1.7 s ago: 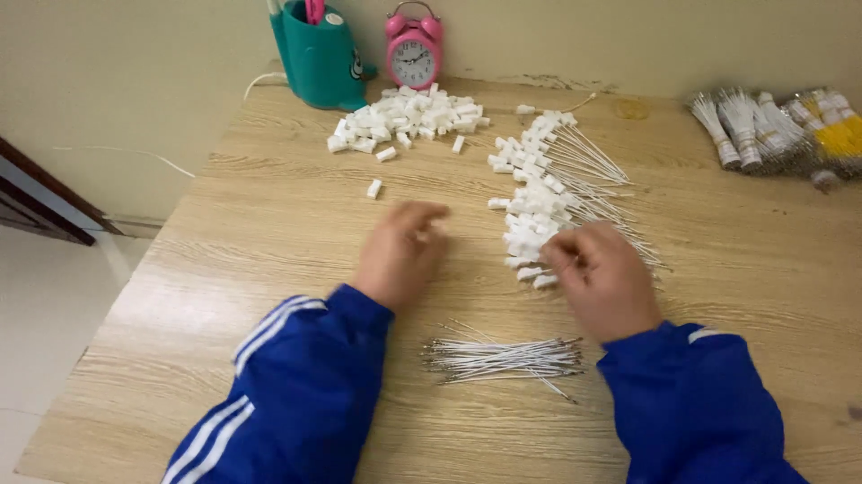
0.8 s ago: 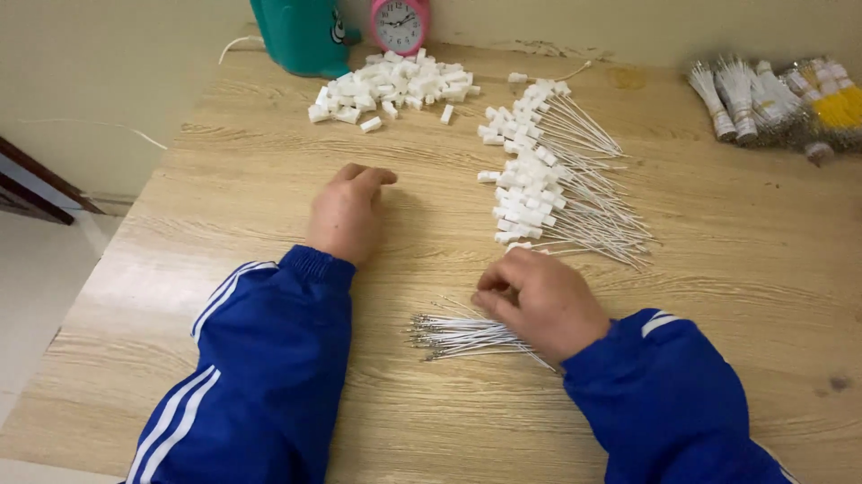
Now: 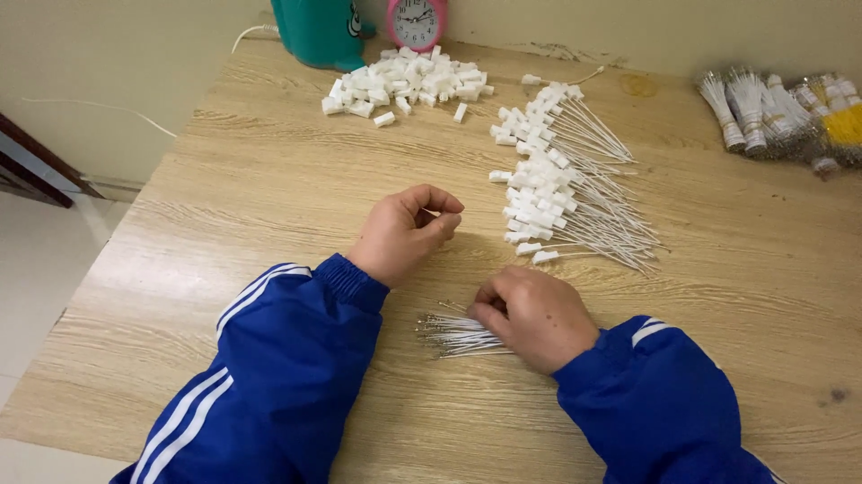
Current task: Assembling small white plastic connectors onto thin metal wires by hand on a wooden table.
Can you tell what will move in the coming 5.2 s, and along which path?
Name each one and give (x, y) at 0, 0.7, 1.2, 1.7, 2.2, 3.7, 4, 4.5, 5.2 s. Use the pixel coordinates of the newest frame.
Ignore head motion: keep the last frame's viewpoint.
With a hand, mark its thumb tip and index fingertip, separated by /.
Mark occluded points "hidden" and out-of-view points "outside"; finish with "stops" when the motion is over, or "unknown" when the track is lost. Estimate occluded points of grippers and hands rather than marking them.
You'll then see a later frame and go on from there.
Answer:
small white plastic connector: hidden hidden (475, 228) (482, 237) (485, 240) (493, 253) (495, 255) (523, 227) hidden
thin white metal-tipped wire: (459, 308) (491, 267) (520, 230) (519, 242) (522, 243) (534, 260) (536, 261) hidden hidden
left hand: (451, 222)/(455, 211) (451, 221)/(457, 210) (477, 243)/(480, 220) (470, 243)/(483, 224) (471, 245)/(482, 231) (483, 256)/(490, 242) (484, 257)/(491, 243) (472, 240)/(475, 217) (453, 231)/(460, 217)
right hand: (475, 309)/(481, 303) (512, 255)/(511, 256) (540, 236)/(532, 229) (534, 234)/(536, 240) (538, 236)/(538, 242) (518, 252)/(520, 254) (517, 254)/(519, 257) (546, 223)/(547, 224) (535, 263)/(548, 235)

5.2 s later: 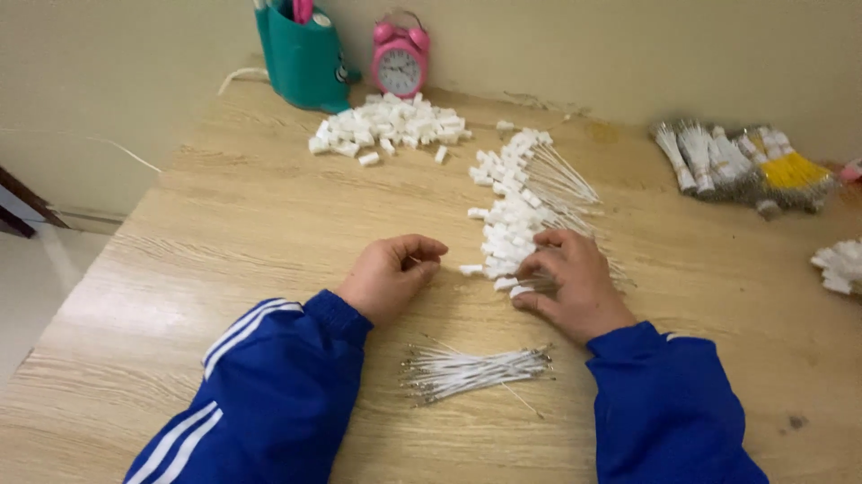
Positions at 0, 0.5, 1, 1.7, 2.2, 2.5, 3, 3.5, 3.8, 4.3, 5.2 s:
pile of wires with white connectors: (528, 215) (532, 214) (540, 216) (527, 195) (545, 185) stops
handful of white plastic connectors: hidden hidden hidden hidden hidden hidden hidden (376, 151) hidden hidden (356, 218)
small white plastic connector: hidden hidden hidden hidden hidden hidden hidden (343, 176) hidden hidden (278, 244)
left hand: (434, 269)/(441, 255) (434, 274)/(442, 257) (434, 273)/(443, 258) (437, 267)/(445, 257) (421, 177)/(430, 151) (460, 138)/(459, 111) (465, 146)/(460, 141) (455, 180)/(450, 174) (459, 165)/(468, 152) (445, 165)/(452, 168) (459, 254)/(464, 233)
right hand: (513, 300)/(525, 273) (533, 269)/(539, 261) (588, 258)/(592, 254) (499, 253)/(517, 196) (492, 306)/(497, 261) (473, 352)/(480, 319) (526, 346)/(528, 318) (555, 296)/(552, 279) (539, 327)/(530, 309) (496, 365)/(486, 360) (465, 386)/(477, 344)

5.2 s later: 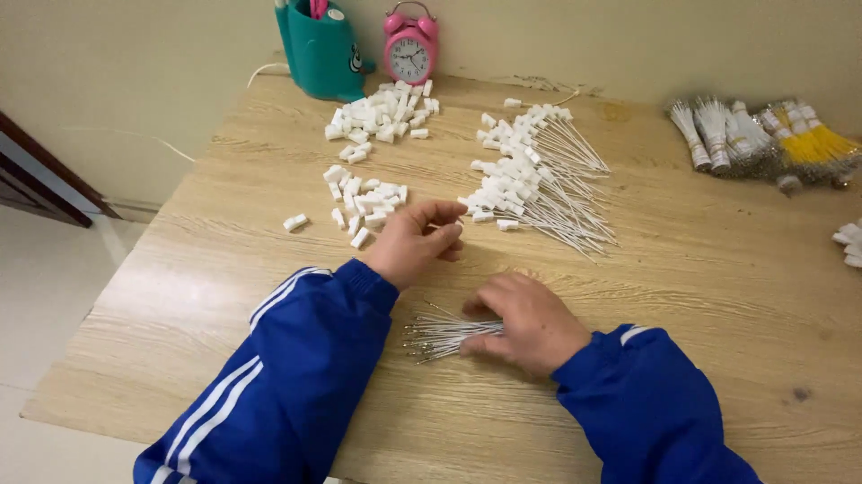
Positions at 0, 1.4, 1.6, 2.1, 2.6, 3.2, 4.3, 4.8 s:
small white plastic connector: hidden hidden (460, 246) (452, 233) (455, 228) (465, 240) (470, 245) (471, 250)
thin white metal-tipped wire: hidden hidden (462, 309) (466, 295) (482, 234) (495, 244) stops
left hand: (458, 227)/(463, 208) (448, 245)/(462, 234) (457, 252)/(470, 243) (449, 239)/(460, 231) (455, 234)/(465, 216) (459, 248)/(467, 229) (464, 253)/(471, 236) (469, 258)/(473, 240)
right hand: (459, 346)/(473, 310) (482, 312)/(489, 305) (471, 316)/(484, 311) (489, 298)/(492, 295) (498, 235)/(497, 231) (504, 242)/(505, 239) (503, 245)/(502, 242) (498, 247)/(496, 247)

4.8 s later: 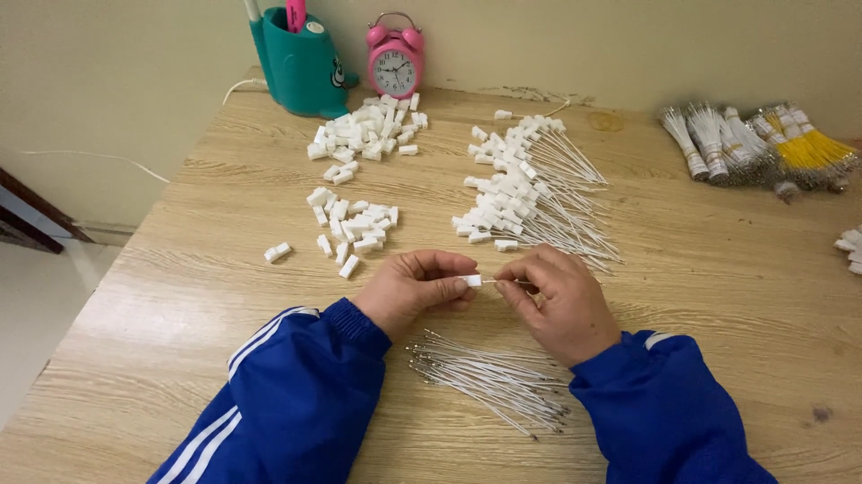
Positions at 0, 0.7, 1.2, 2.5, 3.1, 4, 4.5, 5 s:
small white plastic connector: (471, 281) (476, 282) (472, 283) (495, 266) stops
thin white metal-tipped wire: (501, 282) (504, 286) hidden (542, 279) stops
small white plastic connector: (349, 266) (349, 266) (349, 266) hidden (457, 267) (461, 264) (466, 270) (470, 273)
left hand: (468, 288)/(471, 267) (471, 287)/(472, 274) (472, 290)/(474, 272) (363, 258)/(359, 244) (458, 266)/(462, 248) (456, 264)/(457, 252) (458, 269)/(460, 256) (464, 274)/(463, 262)
right hand: (501, 278)/(498, 278) (495, 285)/(498, 289) (491, 284)/(494, 283) (472, 334)/(476, 337) (506, 276)/(509, 273) (510, 279)/(512, 277) (504, 278)/(505, 282) (504, 280)/(503, 282)

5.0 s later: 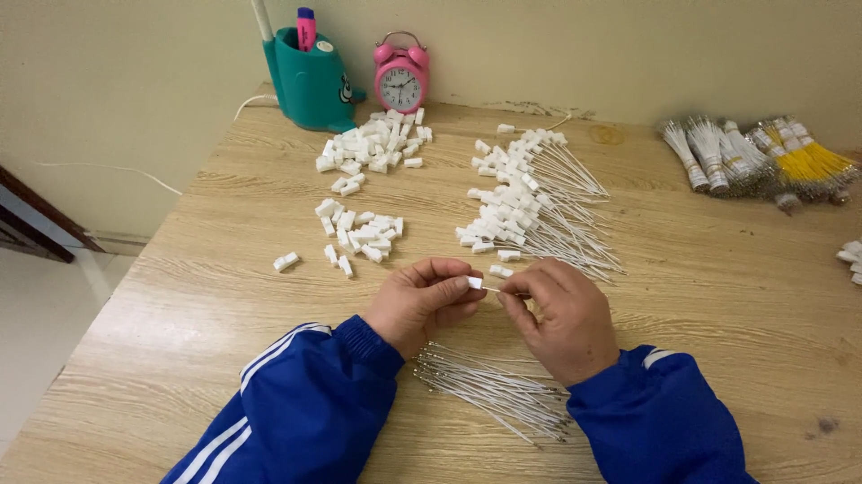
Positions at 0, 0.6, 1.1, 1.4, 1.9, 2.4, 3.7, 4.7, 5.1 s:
small white plastic connector: (474, 282) (476, 285) (479, 289) (480, 288) (517, 254) (510, 257) (501, 276) stops
thin white metal-tipped wire: (497, 290) (497, 292) (501, 297) (502, 296) (549, 266) (543, 267) hidden hidden hidden
small white plastic connector: (285, 261) (285, 261) (285, 261) (285, 261) hidden hidden (445, 276) (461, 280) (460, 279)
thin white metal-tipped wire: hidden hidden hidden hidden hidden hidden (488, 299) (516, 295) (516, 295)
left hand: (468, 284)/(467, 271) (471, 283)/(472, 272) (474, 289)/(475, 280) (473, 287)/(475, 276) (302, 255)/(295, 223) (292, 250)/(291, 240) (450, 282)/(455, 264) (452, 284)/(463, 268) (451, 281)/(462, 266)
right hand: (507, 289)/(506, 291) (504, 292)/(503, 291) (499, 294)/(499, 293) (499, 293)/(497, 293) (541, 269)/(544, 265) (534, 269)/(533, 262) (498, 303)/(503, 310) (505, 292)/(508, 291) (505, 288)/(508, 292)

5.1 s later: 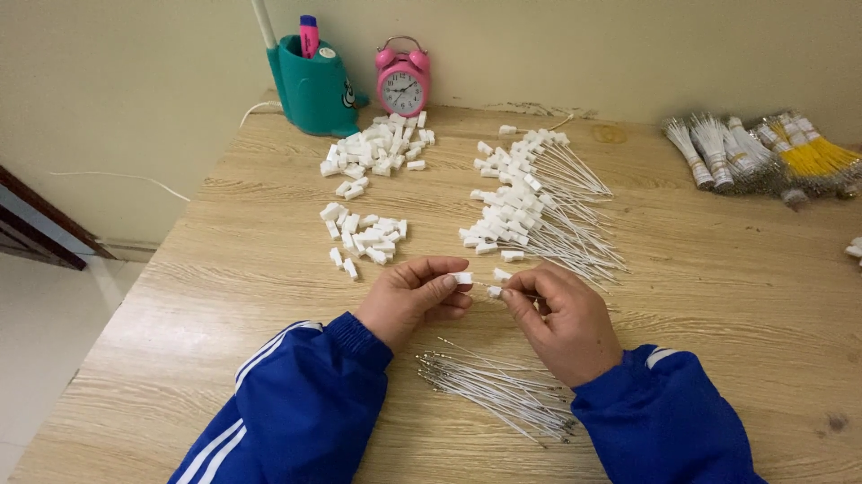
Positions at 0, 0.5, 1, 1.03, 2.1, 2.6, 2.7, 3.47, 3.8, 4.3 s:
small white plastic connector: (462, 278) (466, 283) (468, 284) (466, 283) (473, 293) (476, 296) (476, 296) (479, 297) (507, 264) (505, 276)
thin white metal-tipped wire: (519, 293) (518, 294) (520, 295) (520, 295) (514, 300) (513, 304) (514, 304) (514, 304) (546, 274) (539, 284)
left hand: (454, 281)/(465, 266) (457, 283)/(467, 272) (457, 283)/(468, 274) (457, 282)/(467, 273) (466, 292)/(473, 283) (467, 295)/(473, 286) (468, 297)/(474, 287) (470, 296)/(477, 283) (366, 251)/(348, 237) (352, 265)/(345, 252)
right hand: (507, 287)/(510, 291) (508, 293)/(512, 294) (511, 295)/(513, 295) (511, 295)/(514, 295) (502, 299)/(506, 300) (498, 300)/(499, 303) (497, 299)/(500, 303) (500, 303)/(501, 300) (532, 273)/(536, 268) (524, 279)/(527, 276)

